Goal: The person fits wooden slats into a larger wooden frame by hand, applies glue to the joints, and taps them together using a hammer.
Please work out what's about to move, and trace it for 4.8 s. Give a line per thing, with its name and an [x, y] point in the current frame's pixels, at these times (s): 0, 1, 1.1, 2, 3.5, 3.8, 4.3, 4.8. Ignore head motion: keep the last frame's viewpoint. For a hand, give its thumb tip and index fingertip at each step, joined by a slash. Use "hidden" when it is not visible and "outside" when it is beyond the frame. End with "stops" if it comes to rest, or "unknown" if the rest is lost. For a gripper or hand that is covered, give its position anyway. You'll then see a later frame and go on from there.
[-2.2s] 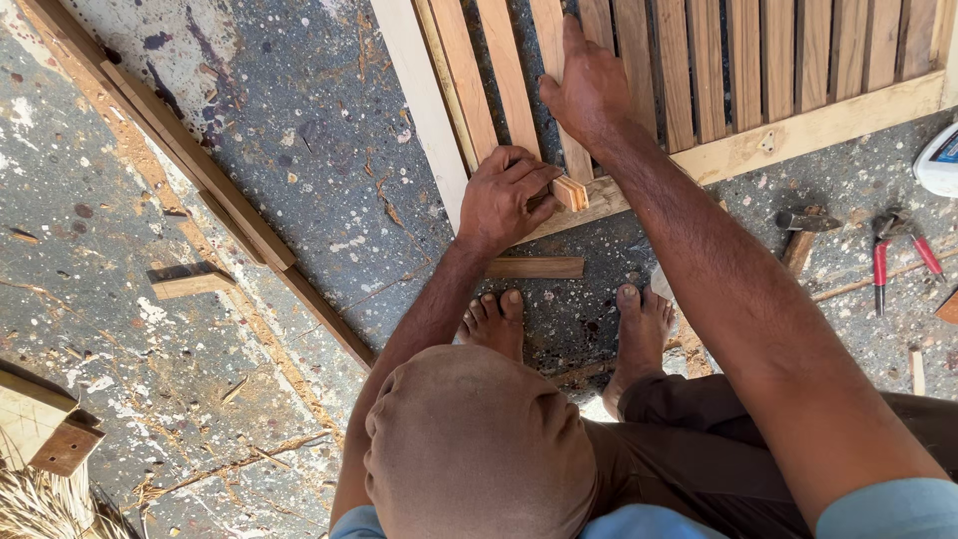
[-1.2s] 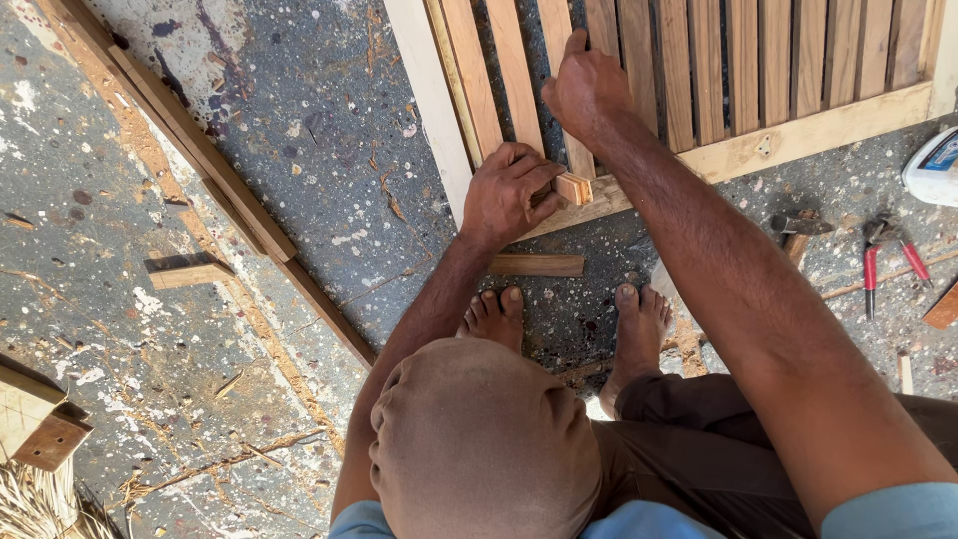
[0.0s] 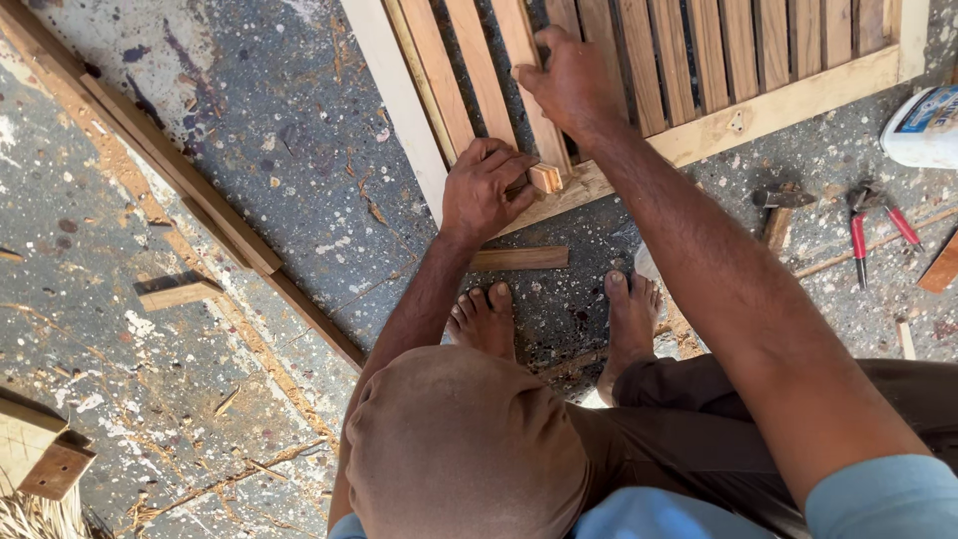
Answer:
small bundle of wooden spacer strips: [545, 177] [528, 190] [532, 187] [545, 189] stops
light wooden slat: [528, 75] [551, 48] [574, 41] [572, 57] [552, 59] stops
dark wooden slat: [563, 18] [563, 18] [563, 18] [563, 18] [563, 18] [563, 18] [587, 74] [588, 72]
dark wooden slat: [602, 45] [602, 45] [602, 45] [602, 45] [602, 45] [602, 45] [602, 45] [624, 73]
right hand: [521, 72]/[543, 39] [524, 77]/[530, 37] [527, 91]/[544, 30] [554, 164]/[559, 137] [566, 162]/[567, 128] [563, 158]/[566, 130] [556, 165]/[561, 135] [556, 162]/[563, 137]

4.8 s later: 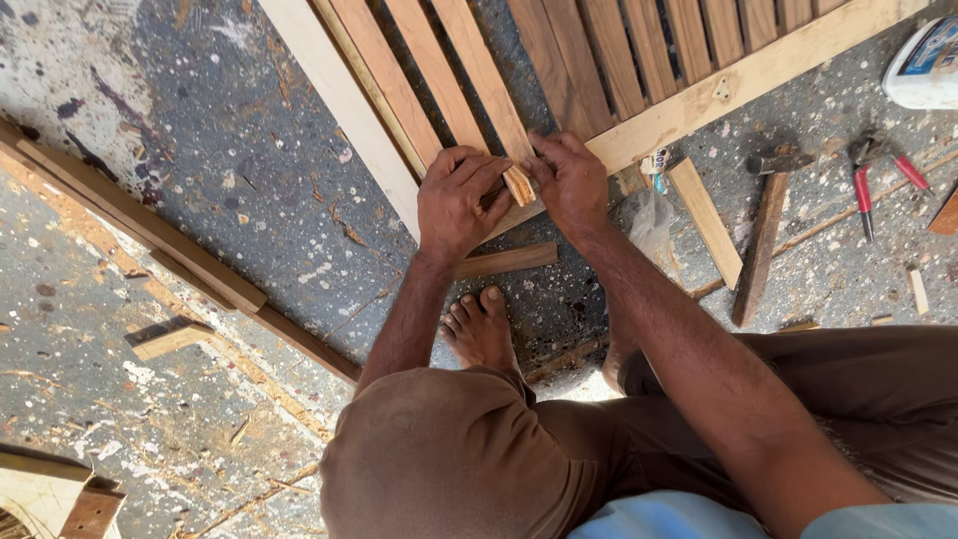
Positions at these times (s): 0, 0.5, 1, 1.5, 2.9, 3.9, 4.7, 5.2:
small bundle of wooden spacer strips: [519, 184] [516, 187] [518, 181] [524, 181] [550, 160] [547, 161] [548, 165] [541, 171]
dark wooden slat: [543, 64] [542, 68] [542, 68] [542, 68] [539, 68] [523, 67] [513, 55] [499, 48]
dark wooden slat: [578, 63] [575, 64] [575, 64] [575, 64] [575, 64] [560, 45] [556, 37] [556, 33]
left hand: [509, 190]/[504, 160] [504, 192]/[504, 162] [508, 196]/[501, 158] [508, 194]/[500, 158] [538, 172]/[528, 143] stops
right hand: [527, 160]/[530, 132] [536, 159]/[535, 128] [512, 196]/[520, 153] [511, 186]/[521, 157] [587, 142]/[577, 116] [568, 112]/[566, 87] [496, 37]/outside [490, 55]/[517, 0]

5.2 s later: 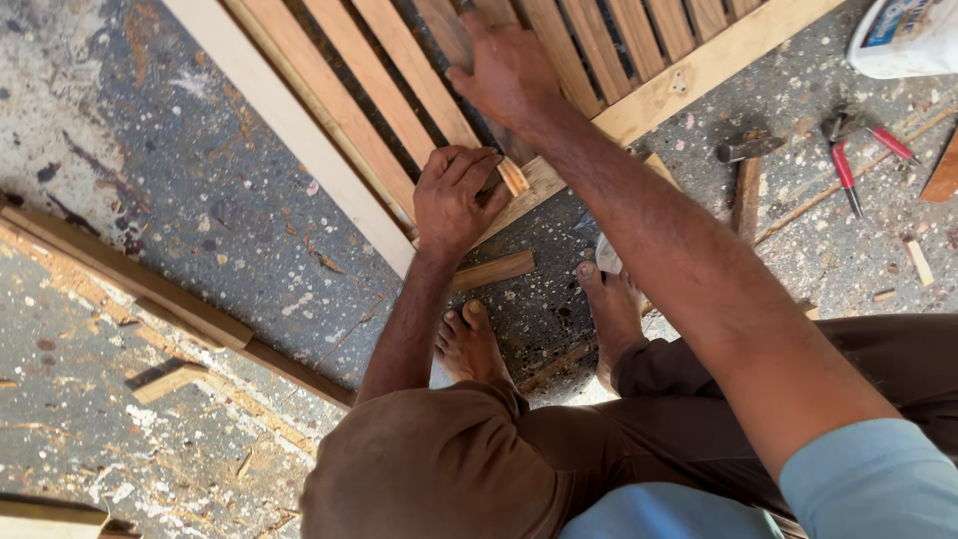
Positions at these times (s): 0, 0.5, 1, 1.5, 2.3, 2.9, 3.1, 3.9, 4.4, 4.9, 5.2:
small bundle of wooden spacer strips: [512, 177] [508, 176] [500, 154] [615, 128] [560, 148] [546, 150] [547, 150] [556, 151] [572, 152] [607, 113] [600, 114]
dark wooden slat: [461, 60] [461, 57] [464, 41] stops
left hand: [508, 178]/[498, 154] [501, 184]/[492, 152] [478, 180]/[485, 146] [520, 180]/[525, 145] [545, 158]/[541, 124] [537, 157]/[544, 123] [532, 159]/[544, 123] [544, 164]/[544, 122] [541, 171]/[552, 105] [547, 161]/[547, 120] [547, 162]/[549, 120]
right hand: [452, 69]/[471, 13] [519, 102]/[477, 94] [512, 179]/[501, 147] [611, 158]/[595, 117] [572, 160]/[554, 127] [596, 133]/[584, 112] [590, 136]/[579, 115] [574, 159]/[562, 118] [582, 149]/[568, 125] [621, 124]/[610, 91] [613, 127]/[599, 93]

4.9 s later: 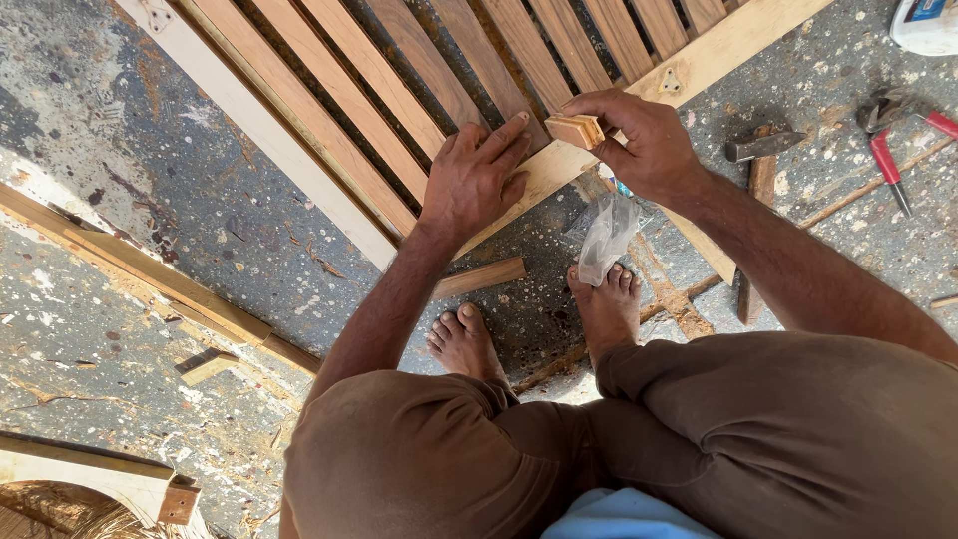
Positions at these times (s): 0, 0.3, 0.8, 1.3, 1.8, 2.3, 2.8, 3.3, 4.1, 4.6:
small bundle of wooden spacer strips: [575, 130] [568, 132] [564, 132] [555, 146] [535, 167] [527, 169] [527, 168] [529, 169] [579, 126] [578, 128]
left hand: [524, 178]/[522, 136] [522, 178]/[522, 137] [523, 174]/[521, 136] [518, 177]/[525, 127] [522, 171]/[515, 139] [517, 177]/[504, 160] [518, 179]/[507, 157] [518, 175]/[507, 159] [530, 155]/[530, 112] [535, 149]/[535, 117]
right hand: [593, 140]/[574, 109] [585, 143]/[564, 110] [580, 146]/[563, 112] [560, 167]/[548, 124] [553, 176]/[526, 145] [564, 149]/[557, 130] [562, 149]/[555, 133] [554, 170]/[539, 129] [587, 146]/[572, 108] [585, 149]/[569, 110]

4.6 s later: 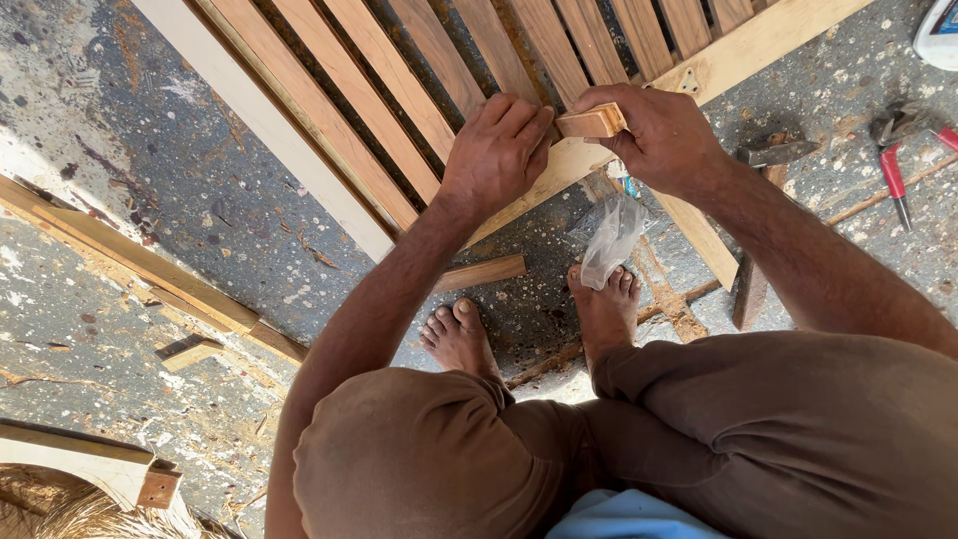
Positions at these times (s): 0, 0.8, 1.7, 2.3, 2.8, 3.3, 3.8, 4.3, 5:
small bundle of wooden spacer strips: [590, 121] [559, 138] [562, 138] [576, 145] [680, 73] [681, 53] [671, 30] [597, 85] outside
brown grained wooden slat: [551, 52] [551, 52] [551, 52] [551, 52] [551, 52] [567, 13] outside outside outside
brown grained wooden slat: [591, 43] [591, 43] [591, 43] [591, 43] [591, 43] [591, 43] [591, 43] [591, 43] outside
left hand: [545, 142]/[546, 109] [548, 155]/[549, 113] [551, 157]/[549, 114] [560, 172]/[556, 101] [571, 165]/[550, 103] [570, 150]/[565, 116] [584, 100]/[591, 88] [594, 91]/[594, 77] [585, 70]/[580, 28]
right hand: [597, 143]/[582, 102] [614, 120]/[603, 102] [586, 149]/[584, 104] [591, 146]/[564, 120] [656, 100]/[666, 65] [666, 89]/[674, 47] [659, 79]/[665, 43] [601, 112]/[625, 79] outside

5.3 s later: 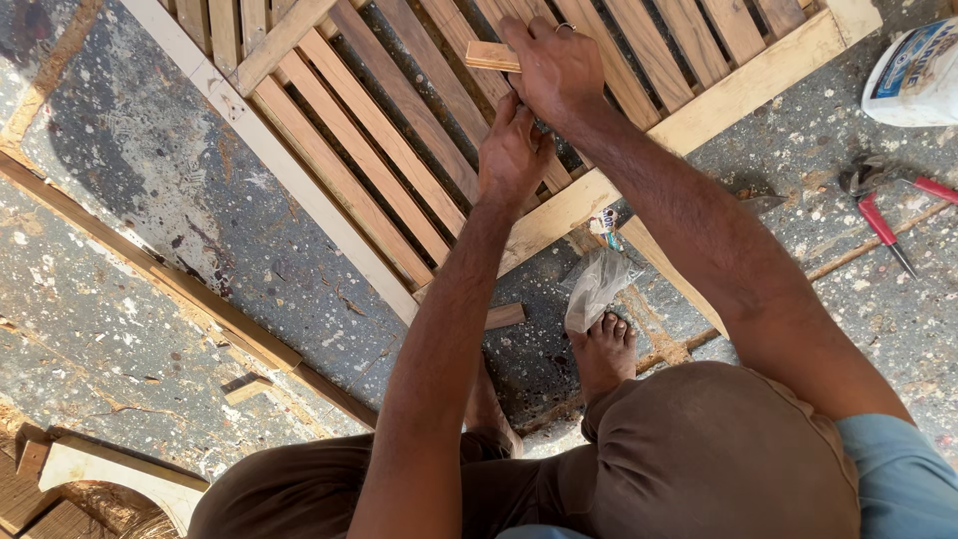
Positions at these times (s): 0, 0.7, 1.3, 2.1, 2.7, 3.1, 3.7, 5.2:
small bundle of wooden spacer strips: [493, 57] [554, 117] [573, 105] [635, 86] [567, 100] [561, 103] [552, 104] [655, 88]
brown grained wooden slat: [516, 52] [530, 54] [548, 47] [568, 79] [552, 50] [549, 49] [552, 55] [601, 76]
brown grained wooden slat: [546, 37] [563, 51] [589, 45] [596, 60] [591, 43] [588, 40] [590, 47] [630, 46]
brown wooden slat: [648, 54] [648, 54] [648, 54] [687, 46] [698, 62] [698, 62] [698, 62] [690, 36]
left hand: [545, 137]/[536, 117] [545, 139]/[543, 120] [540, 139]/[534, 102] [540, 138]/[538, 96] [545, 140]/[538, 100] [545, 142]/[538, 111] [542, 138]/[535, 127] [537, 138]/[540, 113]
right hand: [515, 79]/[512, 24] [571, 150]/[574, 101] [590, 123]/[605, 94] [633, 100]/[648, 66] [579, 129]/[603, 90] [579, 128]/[601, 96] [580, 133]/[600, 100] [671, 105]/[683, 72]

